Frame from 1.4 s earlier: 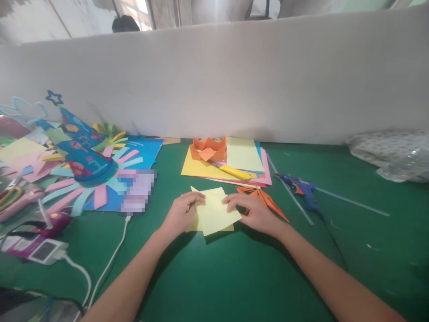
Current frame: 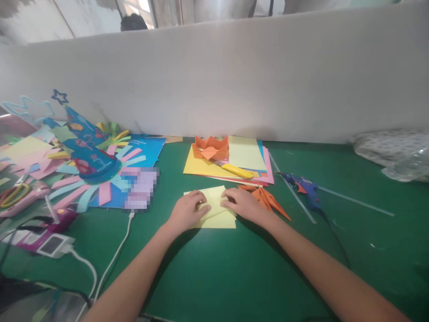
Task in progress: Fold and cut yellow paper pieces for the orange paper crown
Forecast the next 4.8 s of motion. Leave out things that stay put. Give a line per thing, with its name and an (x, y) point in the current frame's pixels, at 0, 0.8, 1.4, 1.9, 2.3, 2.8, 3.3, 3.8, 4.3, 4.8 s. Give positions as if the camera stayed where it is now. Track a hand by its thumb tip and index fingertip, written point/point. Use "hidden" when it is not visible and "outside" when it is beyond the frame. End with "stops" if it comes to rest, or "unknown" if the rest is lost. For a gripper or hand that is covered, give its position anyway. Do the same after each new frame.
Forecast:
left hand: (208, 206)/(205, 207) (204, 206)/(204, 207) (203, 210)/(210, 213) (205, 210)/(209, 212) (205, 209)/(209, 213) (204, 209)/(208, 213) (205, 209)/(208, 213) (205, 208)/(209, 213) (206, 210)/(215, 206) (206, 209)/(215, 206)
right hand: (222, 203)/(223, 203) (227, 202)/(220, 192) (227, 202)/(220, 192) (229, 208)/(224, 213) (235, 212)/(224, 213) (232, 215)/(223, 217) (211, 229)/(201, 227) (248, 208)/(234, 208) (244, 215)/(224, 209) (243, 212)/(230, 213)

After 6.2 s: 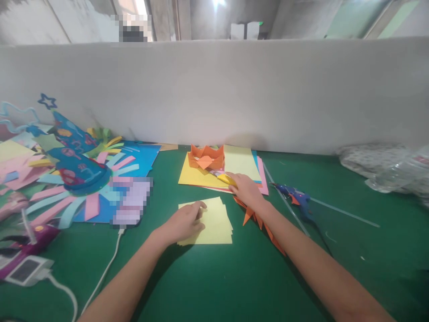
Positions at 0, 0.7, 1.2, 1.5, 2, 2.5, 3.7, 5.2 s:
yellow utility knife: (228, 181) (240, 219) (240, 228) (242, 227) (239, 227) (239, 230) (238, 233) (230, 236)
left hand: (201, 224)/(206, 213) (201, 225)/(199, 228) (202, 228)/(205, 217) (202, 223)/(203, 216) (195, 218)/(198, 223) (194, 218)/(199, 223) (192, 218)/(201, 224) (185, 223)/(203, 223)
right hand: (232, 185)/(227, 174) (257, 215)/(250, 222) (242, 234)/(234, 220) (241, 228)/(229, 223) (240, 229)/(226, 226) (242, 233)/(226, 230) (238, 236)/(224, 232) (231, 238)/(217, 232)

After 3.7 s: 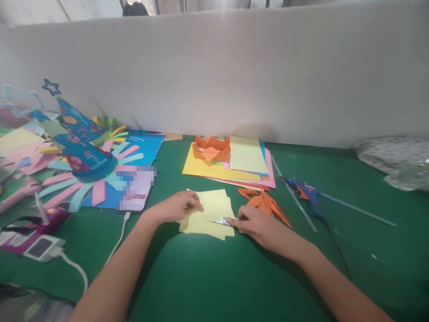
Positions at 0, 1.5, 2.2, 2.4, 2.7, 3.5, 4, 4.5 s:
yellow utility knife: (241, 224) (233, 226) (243, 224) (243, 224) (240, 218) (239, 225) (232, 227) (227, 228)
left hand: (195, 207)/(204, 213) (188, 212)/(206, 212) (186, 216)/(203, 205) (186, 215)/(201, 209) (187, 216)/(199, 209) (187, 216)/(200, 207) (187, 212)/(205, 213) (187, 209)/(206, 213)
right hand: (241, 227)/(227, 223) (234, 229)/(220, 223) (237, 227)/(227, 224) (239, 226)/(228, 222) (241, 221)/(230, 217) (235, 228)/(223, 224) (227, 228)/(220, 226) (224, 229)/(221, 230)

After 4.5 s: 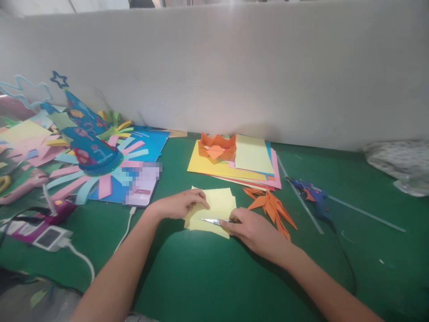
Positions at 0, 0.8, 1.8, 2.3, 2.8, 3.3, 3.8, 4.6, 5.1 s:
pale yellow paper folded into a triangle: (215, 209) (215, 210) (218, 212) (229, 209) (250, 164) (248, 158) (250, 157) (246, 165) (246, 168)
yellow utility knife: (233, 226) (223, 227) (258, 204) stops
narrow pale yellow paper strip: hidden hidden hidden (203, 184) (181, 175) (184, 176) (184, 178) stops
left hand: (193, 207)/(211, 211) (193, 208)/(211, 211) (209, 204)/(210, 206) (198, 183)/(199, 187) (176, 178)/(180, 182) (174, 183)/(183, 181) (174, 183)/(182, 182) (201, 192)/(202, 186) (211, 220)/(211, 196)
right hand: (231, 227)/(227, 228) (227, 231)/(217, 228) (224, 220)/(222, 218) (236, 203)/(236, 201) (251, 193)/(251, 179) (222, 228)/(218, 209) (263, 159)/(259, 149) (252, 166)/(248, 152) (225, 230)/(220, 211)

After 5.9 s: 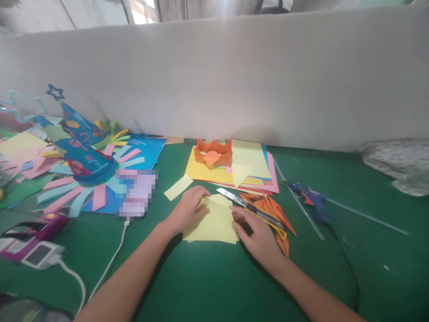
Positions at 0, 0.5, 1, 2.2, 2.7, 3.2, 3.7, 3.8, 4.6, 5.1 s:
left hand: (206, 207)/(210, 199) (202, 201)/(204, 203) (211, 221)/(212, 219) (200, 230)/(210, 220) (197, 228)/(206, 222) (198, 228)/(208, 225) (204, 231)/(208, 224) stops
right hand: (237, 221)/(229, 209) (247, 217)/(249, 201) (239, 219)/(229, 209) (226, 242)/(210, 240) stops

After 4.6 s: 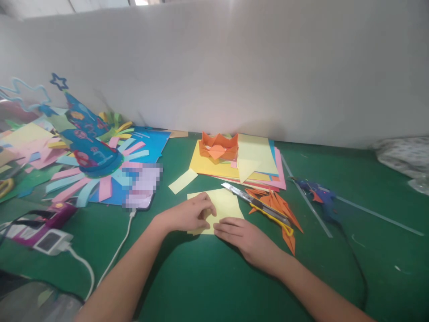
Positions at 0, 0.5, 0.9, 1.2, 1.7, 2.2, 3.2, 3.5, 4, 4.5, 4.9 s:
pale yellow paper sheet: (219, 213) (219, 213) (219, 215) (222, 216) (225, 220) (228, 220) (231, 245) (227, 244) (227, 243) (228, 246) (229, 247)
left hand: (209, 225)/(213, 218) (209, 226)/(213, 218) (207, 225)/(216, 219) (208, 224)/(221, 226) (231, 249)/(221, 223) (220, 226)/(221, 221) (227, 228)/(214, 222) (225, 225)/(216, 221) (225, 223)/(220, 214) (223, 225)/(235, 220) (222, 227)/(234, 223)
right hand: (231, 237)/(213, 234) (231, 237)/(213, 234) (236, 219)/(227, 213) (232, 223)/(226, 210) (230, 223)/(225, 215) (237, 212)/(231, 214) (230, 207)/(228, 208) (231, 207)/(232, 210) (233, 204)/(235, 211) stops

